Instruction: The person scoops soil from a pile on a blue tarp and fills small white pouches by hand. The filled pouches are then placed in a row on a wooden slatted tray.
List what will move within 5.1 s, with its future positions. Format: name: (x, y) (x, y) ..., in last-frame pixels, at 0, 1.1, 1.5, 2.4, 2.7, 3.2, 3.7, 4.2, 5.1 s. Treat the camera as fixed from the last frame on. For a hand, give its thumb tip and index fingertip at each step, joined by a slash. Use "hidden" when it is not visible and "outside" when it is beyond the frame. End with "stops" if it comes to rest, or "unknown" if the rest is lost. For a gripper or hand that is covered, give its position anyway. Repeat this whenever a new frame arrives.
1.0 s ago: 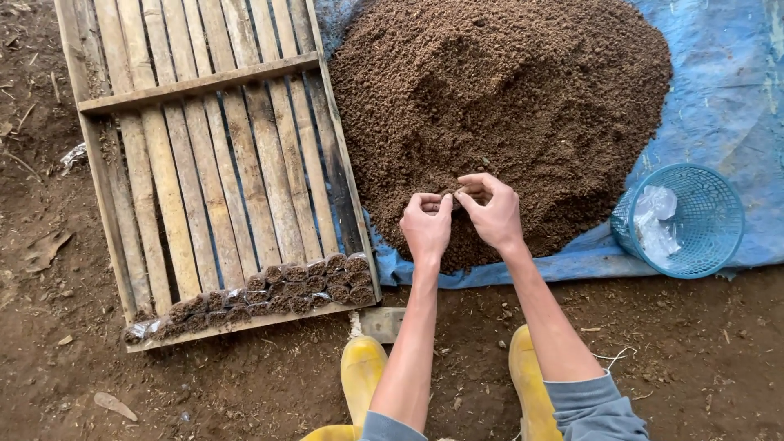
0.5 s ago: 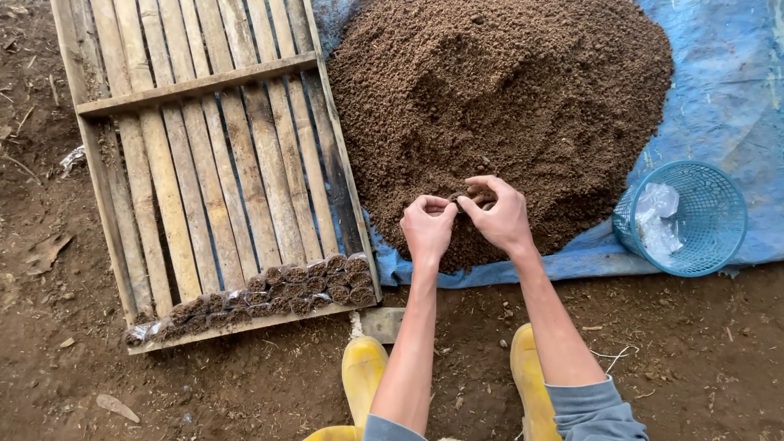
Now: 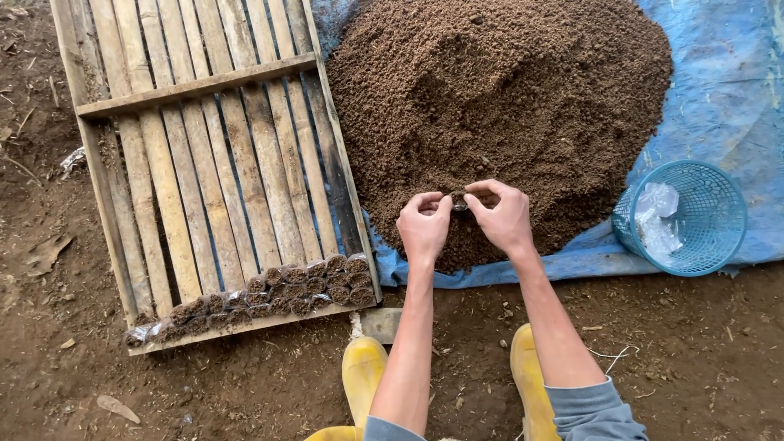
small soil-filled pouch: (458, 202) (457, 204) (450, 210) (216, 241) (146, 283) (147, 320) (155, 319) stops
left hand: (449, 201)/(442, 197) (450, 209)/(450, 211) (440, 210)/(441, 212) (184, 237)/(182, 238) (118, 292)/(134, 294) (119, 334)/(129, 327) (133, 332)/(141, 331) (110, 331)/(131, 306) (139, 326)/(153, 336)
right hand: (467, 198)/(465, 188) (470, 202)/(471, 204) (466, 207)/(466, 210) (225, 242)/(236, 248) (148, 285)/(157, 282) (152, 315)/(157, 312) (143, 310)/(150, 308) (151, 312)/(151, 311) (150, 309)/(137, 311)

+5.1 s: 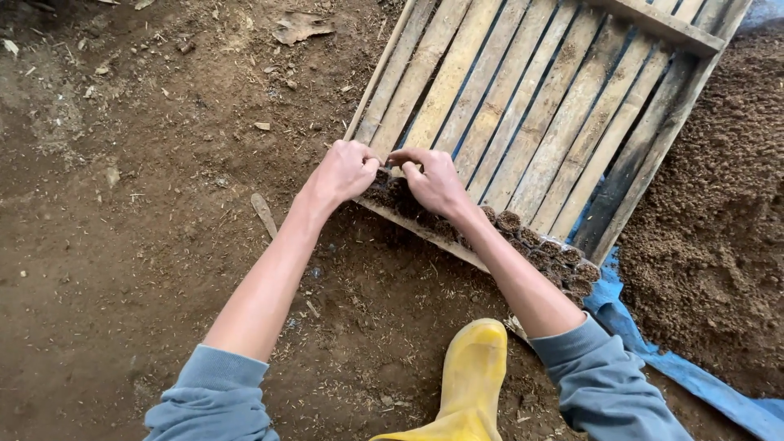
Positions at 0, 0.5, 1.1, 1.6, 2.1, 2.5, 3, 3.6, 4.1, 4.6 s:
small soil-filled pouch: (385, 176) (383, 178) (374, 181) (377, 182) (376, 182) (379, 179) (399, 188) stops
left hand: (375, 172)/(374, 189) (376, 182)/(382, 179) (364, 197)/(374, 171) (365, 193)/(370, 171) (365, 182)/(369, 171) (370, 158)/(377, 156) (376, 178)/(391, 178) (370, 180)/(394, 169) (381, 181)/(392, 167) (376, 182)/(394, 169)
right hand: (407, 168)/(388, 159) (395, 180)/(379, 169) (385, 184)/(381, 167) (389, 180)/(381, 167) (386, 178)/(376, 166) (392, 168)/(383, 160) (451, 164)/(433, 161) (549, 177)/(522, 171) (602, 193)/(575, 186) (615, 202)/(588, 196)

